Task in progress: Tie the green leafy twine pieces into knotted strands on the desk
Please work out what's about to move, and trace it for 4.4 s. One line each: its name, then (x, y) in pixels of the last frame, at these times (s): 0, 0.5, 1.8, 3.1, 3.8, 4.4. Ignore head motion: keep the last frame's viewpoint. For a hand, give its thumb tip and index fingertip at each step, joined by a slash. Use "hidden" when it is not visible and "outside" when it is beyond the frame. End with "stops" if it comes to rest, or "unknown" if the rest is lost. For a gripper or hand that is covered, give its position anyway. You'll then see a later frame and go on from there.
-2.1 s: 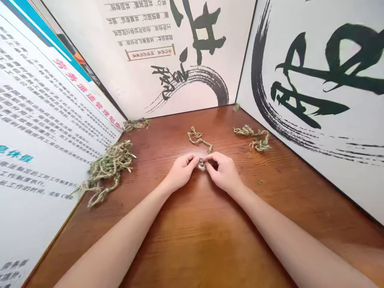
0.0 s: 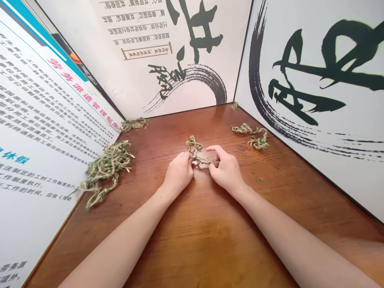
green leafy twine strand: (197, 154) (198, 154) (212, 157) (202, 163) (200, 158) (201, 158)
left hand: (190, 160)/(192, 164) (182, 154)/(185, 158) (199, 162)/(197, 168) (196, 162)/(196, 167) (191, 156)/(191, 161) (189, 156)/(190, 159)

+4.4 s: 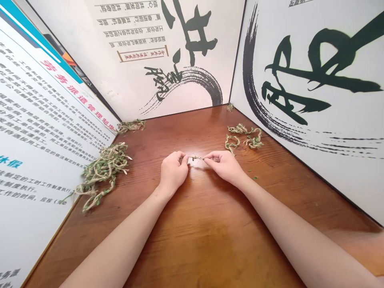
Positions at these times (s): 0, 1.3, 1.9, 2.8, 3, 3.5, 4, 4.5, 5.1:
left hand: (187, 157)/(188, 160) (186, 153)/(186, 160) (183, 154)/(186, 155) (195, 159)/(196, 159) (195, 162)/(197, 156) (192, 161)/(197, 153) (187, 154)/(187, 162) (203, 160)/(202, 163) (203, 162)/(199, 164)
right hand: (205, 161)/(202, 163) (209, 158)/(208, 159) (210, 159)/(206, 159) (211, 156)/(211, 160) (216, 155)/(215, 160) (215, 155)/(213, 155) (210, 159)/(208, 161) (204, 160)/(202, 164) (203, 160)/(201, 164)

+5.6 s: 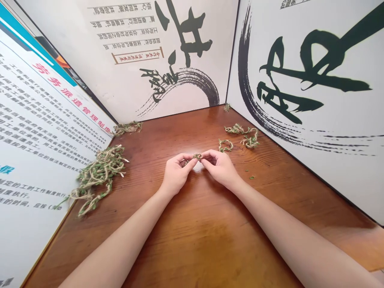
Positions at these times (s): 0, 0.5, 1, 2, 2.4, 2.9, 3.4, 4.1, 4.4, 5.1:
green leafy twine strand: (199, 157) (199, 158) (202, 161) (200, 170) (198, 167) (199, 169) (200, 167) (202, 165) (201, 168) (201, 162)
left hand: (198, 160)/(196, 160) (201, 161)/(199, 161) (199, 160)/(196, 159) (202, 168)/(194, 167) (199, 164)/(192, 164) (201, 165)/(196, 165) (202, 168)/(197, 167) (201, 165)/(195, 166) stops
right hand: (199, 161)/(197, 159) (199, 160)/(198, 163) (204, 163)/(198, 157) (198, 169)/(203, 166) (198, 166)/(198, 168) (199, 168)/(199, 159) (202, 167)/(198, 161) (209, 164)/(208, 163) (204, 161)/(203, 164) (203, 154)/(202, 145)

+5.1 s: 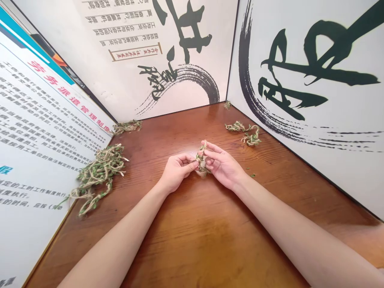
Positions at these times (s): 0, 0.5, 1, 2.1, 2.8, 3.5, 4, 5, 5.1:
green leafy twine strand: (202, 160) (198, 157) (196, 155) (212, 147) (208, 150) (208, 151) (208, 152) (213, 148) (213, 148)
left hand: (200, 164)/(195, 165) (194, 159)/(189, 162) (187, 156)/(183, 159) (181, 150)/(180, 154) (197, 159)/(194, 158) (199, 162)/(195, 159) (201, 162)/(196, 162) (203, 163)/(196, 165) (203, 164)/(196, 165)
right hand: (204, 152)/(202, 143) (203, 157)/(198, 146) (218, 149)/(218, 151) (230, 141)/(227, 139) (197, 155)/(195, 160) (204, 149)/(206, 154) (209, 147)/(209, 151) (215, 145)/(216, 148) (215, 145)/(216, 147)

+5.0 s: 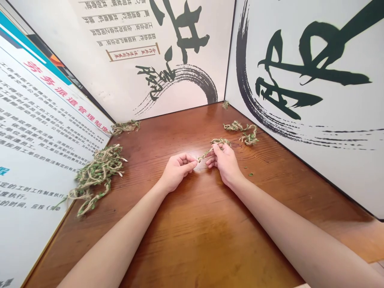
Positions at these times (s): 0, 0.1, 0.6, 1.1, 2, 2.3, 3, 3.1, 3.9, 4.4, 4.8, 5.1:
green leafy twine strand: (211, 148) (211, 148) (212, 149) (205, 148) (198, 156) (199, 158) (192, 161) (194, 161) stops
left hand: (201, 163)/(194, 165) (201, 163)/(194, 165) (200, 164)/(193, 166) (191, 159)/(190, 157) (195, 158)/(198, 158) (195, 159)/(195, 162) unknown
right hand: (213, 144)/(213, 147) (213, 145)/(214, 147) (215, 144)/(216, 147) (210, 145)/(212, 149) (205, 155)/(204, 145) (204, 157)/(201, 151) (196, 166)/(196, 168) (197, 164)/(196, 167) (200, 162)/(197, 156) (197, 160)/(193, 162) (194, 163)/(193, 163) (195, 161)/(195, 160)

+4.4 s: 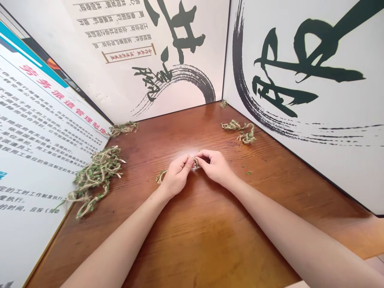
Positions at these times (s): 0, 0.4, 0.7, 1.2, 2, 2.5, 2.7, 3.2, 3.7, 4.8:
right hand: (195, 159)/(191, 162) (192, 163)/(191, 163) (193, 161)/(193, 160) (196, 165)/(198, 151) (196, 168)/(196, 161) (195, 164)/(194, 165) (193, 164)/(191, 165) (193, 162)/(200, 166) (187, 171)/(195, 167) (203, 166)/(199, 156)

